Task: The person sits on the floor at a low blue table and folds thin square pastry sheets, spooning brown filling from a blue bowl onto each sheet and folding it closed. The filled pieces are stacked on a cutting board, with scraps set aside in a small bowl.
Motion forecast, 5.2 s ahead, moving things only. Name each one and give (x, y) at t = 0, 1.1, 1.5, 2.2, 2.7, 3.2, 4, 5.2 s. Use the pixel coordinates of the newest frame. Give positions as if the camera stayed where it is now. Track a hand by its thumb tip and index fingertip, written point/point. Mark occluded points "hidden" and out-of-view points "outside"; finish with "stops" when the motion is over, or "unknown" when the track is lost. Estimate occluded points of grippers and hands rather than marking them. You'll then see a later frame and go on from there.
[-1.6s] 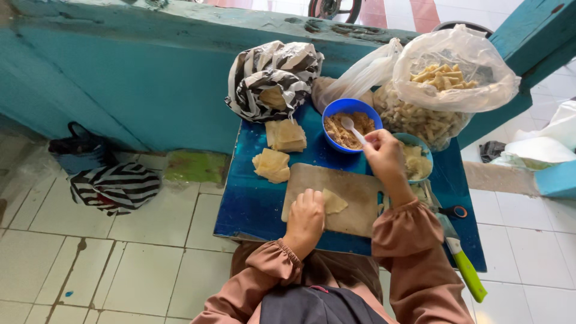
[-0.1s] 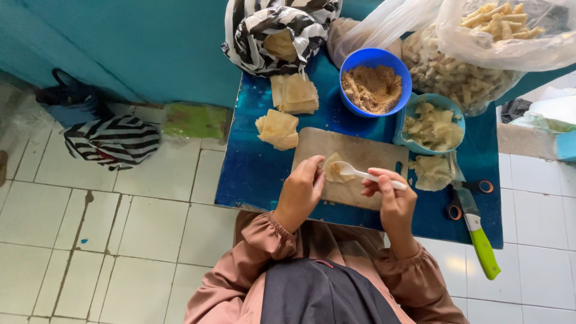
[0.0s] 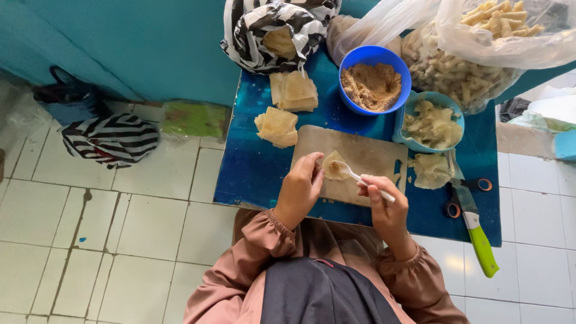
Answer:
white plastic spoon: (362, 181) (378, 93) stops
left hand: (322, 172)/(321, 155) (332, 175)/(329, 165) (333, 177)/(331, 164) (328, 182)/(333, 172) (329, 177)/(329, 174) (327, 175)/(325, 171) (330, 169)/(333, 162) (327, 172)/(332, 164)
right hand: (370, 187)/(363, 178) (362, 155)/(368, 156) (352, 171)/(354, 168) (347, 185)/(342, 174) (340, 173)/(344, 173) (341, 175)/(343, 171) (338, 173)/(340, 165) (339, 171)/(340, 163)

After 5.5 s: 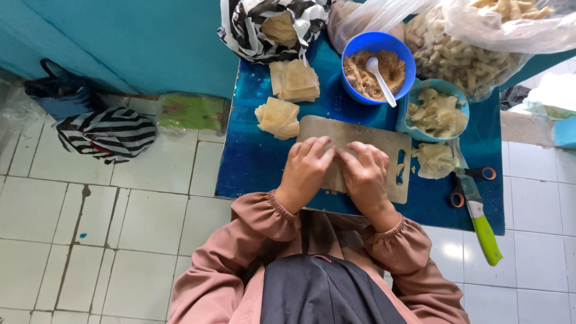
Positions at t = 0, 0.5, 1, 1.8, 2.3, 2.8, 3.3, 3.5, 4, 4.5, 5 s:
stack of pastry sheets: (297, 80) (297, 80) (297, 80) (299, 77) (294, 75) (312, 61) (319, 59) (315, 67) (307, 131) (353, 107) (344, 110)
folded pastry sheets: hidden hidden hidden hidden hidden (270, 59) (267, 69) (283, 95) (291, 109) stops
left hand: (325, 161)/(332, 145) (310, 153)/(309, 134) (294, 145)/(292, 140) (282, 74)/(274, 61) (289, 62)/(278, 55) (268, 42)/(259, 32) (267, 45)/(271, 34) (290, 68)/(296, 64) (286, 111)/(286, 103) (307, 113)/(307, 104) (312, 125)/(324, 120)
right hand: (343, 163)/(341, 150) (389, 110)/(396, 103) (381, 89)/(378, 84) (312, 62)/(317, 58) (294, 85)/(304, 63) (321, 60)/(325, 49) (326, 54)/(332, 50) (330, 53)/(330, 51) (327, 133)/(327, 123) (364, 110)/(372, 103) (351, 123)/(358, 115)

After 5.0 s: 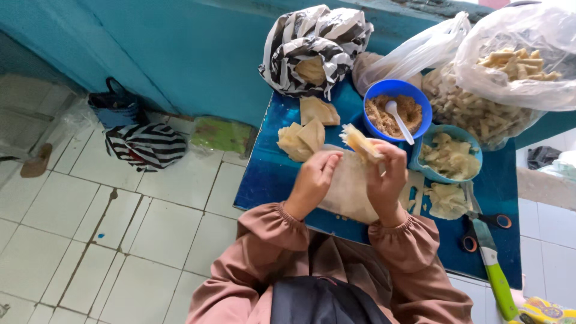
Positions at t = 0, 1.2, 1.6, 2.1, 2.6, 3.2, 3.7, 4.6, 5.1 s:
stack of pastry sheets: (360, 144) (418, 192) (362, 187) (321, 207) (326, 210) (324, 215) (322, 206) (320, 190) (327, 191)
stack of pastry sheets: hidden (305, 182) (273, 183) stops
pastry sheet: hidden hidden hidden hidden hidden (343, 189) (340, 180) (334, 166) (334, 166)
left hand: (329, 155)/(341, 153) (304, 173)/(303, 158) (302, 179)/(307, 161) (311, 186)/(339, 168) (322, 196)/(340, 172) (320, 201)/(334, 192) (329, 183)/(330, 181) (308, 169)/(332, 163) (327, 189)/(333, 165)
right hand: (366, 157)/(373, 150) (431, 191)/(432, 188) (361, 187)/(366, 184) (333, 205)/(330, 199) (346, 200)/(341, 200) (350, 202)/(349, 199) (351, 181)/(348, 178) (323, 202)/(328, 191) (333, 193)/(331, 191)

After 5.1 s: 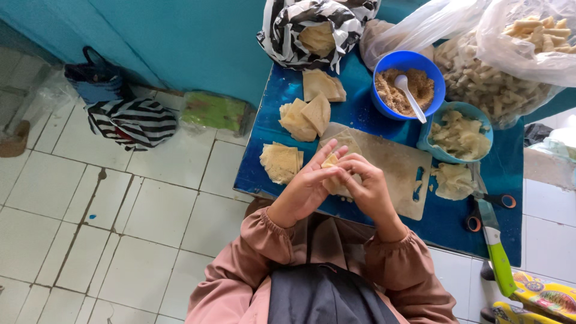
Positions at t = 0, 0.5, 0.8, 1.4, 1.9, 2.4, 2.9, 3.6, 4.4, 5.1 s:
stack of pastry sheets: (331, 169) (334, 170) (299, 171) (336, 175) (330, 196) (323, 172) (323, 173) (324, 174) (322, 173) (320, 172)
pastry sheet: hidden hidden hidden hidden (343, 167) (342, 180) (340, 153) (343, 146) hidden hidden
left hand: (331, 167)/(336, 142) (314, 160)/(326, 146) (284, 153)/(290, 152) (320, 162)/(322, 159) (330, 171)/(336, 172) (336, 171)/(336, 167) (335, 151)/(325, 151) (324, 158)/(330, 150) (333, 157)/(328, 162) (313, 153)/(326, 134)
right hand: (337, 171)/(335, 169) (356, 161)/(350, 161) (373, 155)/(366, 154) (371, 162)/(362, 162) (343, 183)/(349, 178) (353, 171)/(348, 169) (349, 150)/(352, 145) (338, 168)/(340, 164) (346, 152)/(352, 128) (327, 172)/(331, 166)

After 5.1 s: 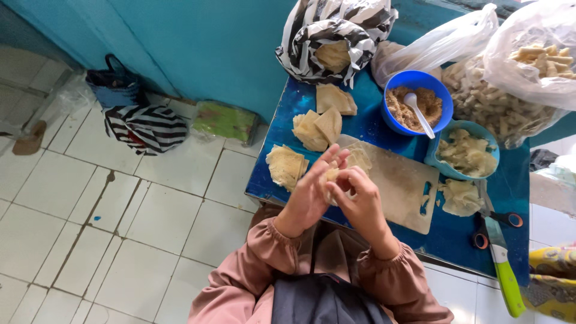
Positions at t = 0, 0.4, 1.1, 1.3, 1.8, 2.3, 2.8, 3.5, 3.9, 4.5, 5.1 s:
stack of pastry sheets: (329, 183) (350, 183) (323, 179) (309, 175) (326, 187) (329, 175) (318, 190) (343, 195) (346, 202) hidden hidden
pastry sheet: hidden hidden (351, 181) (368, 178) (341, 188) (346, 178) (348, 175) (343, 170) (343, 170) hidden hidden
torn pastry sheet: hidden hidden hidden hidden hidden hidden hidden hidden (355, 204) (428, 195) (450, 191)
left hand: (323, 164)/(336, 146) (326, 170)/(340, 154) (301, 166)/(319, 157) (298, 168)/(312, 160) (325, 185)/(330, 178) (336, 179)/(328, 175) (303, 171)/(324, 166) (328, 188)/(341, 177) (336, 191)/(352, 178) (348, 196)/(356, 178) (274, 156)/(273, 155)
right hand: (336, 183)/(340, 178) (370, 171)/(364, 170) (376, 176)/(369, 174) (383, 177)/(379, 174) (352, 195)/(354, 186) (357, 179)/(358, 176) (356, 180)/(359, 176) (367, 187)/(366, 183) (365, 201)/(367, 195) (436, 197)/(438, 191) (447, 196)/(448, 195)

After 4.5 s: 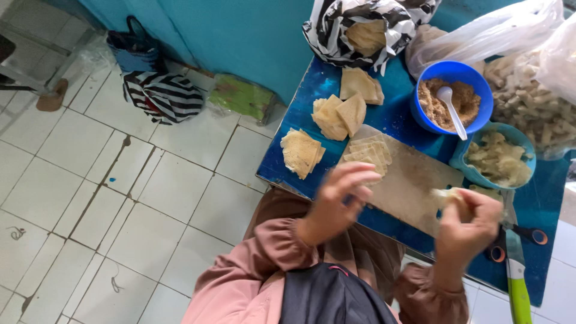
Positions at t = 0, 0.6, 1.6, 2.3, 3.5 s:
torn pastry sheet: (447, 198) (472, 196) (469, 216) stops
thin bunch of pastry sheets: hidden (296, 137) (371, 213) (381, 197) (387, 190)
left hand: (362, 189)/(372, 172) (289, 138)/(288, 138) (367, 204)/(369, 205) (355, 181)/(366, 182) (367, 204)/(366, 196)
right hand: (454, 201)/(458, 195) (466, 200)/(467, 200) (384, 215)/(389, 205) (447, 214)/(453, 210) (399, 205)/(397, 185)

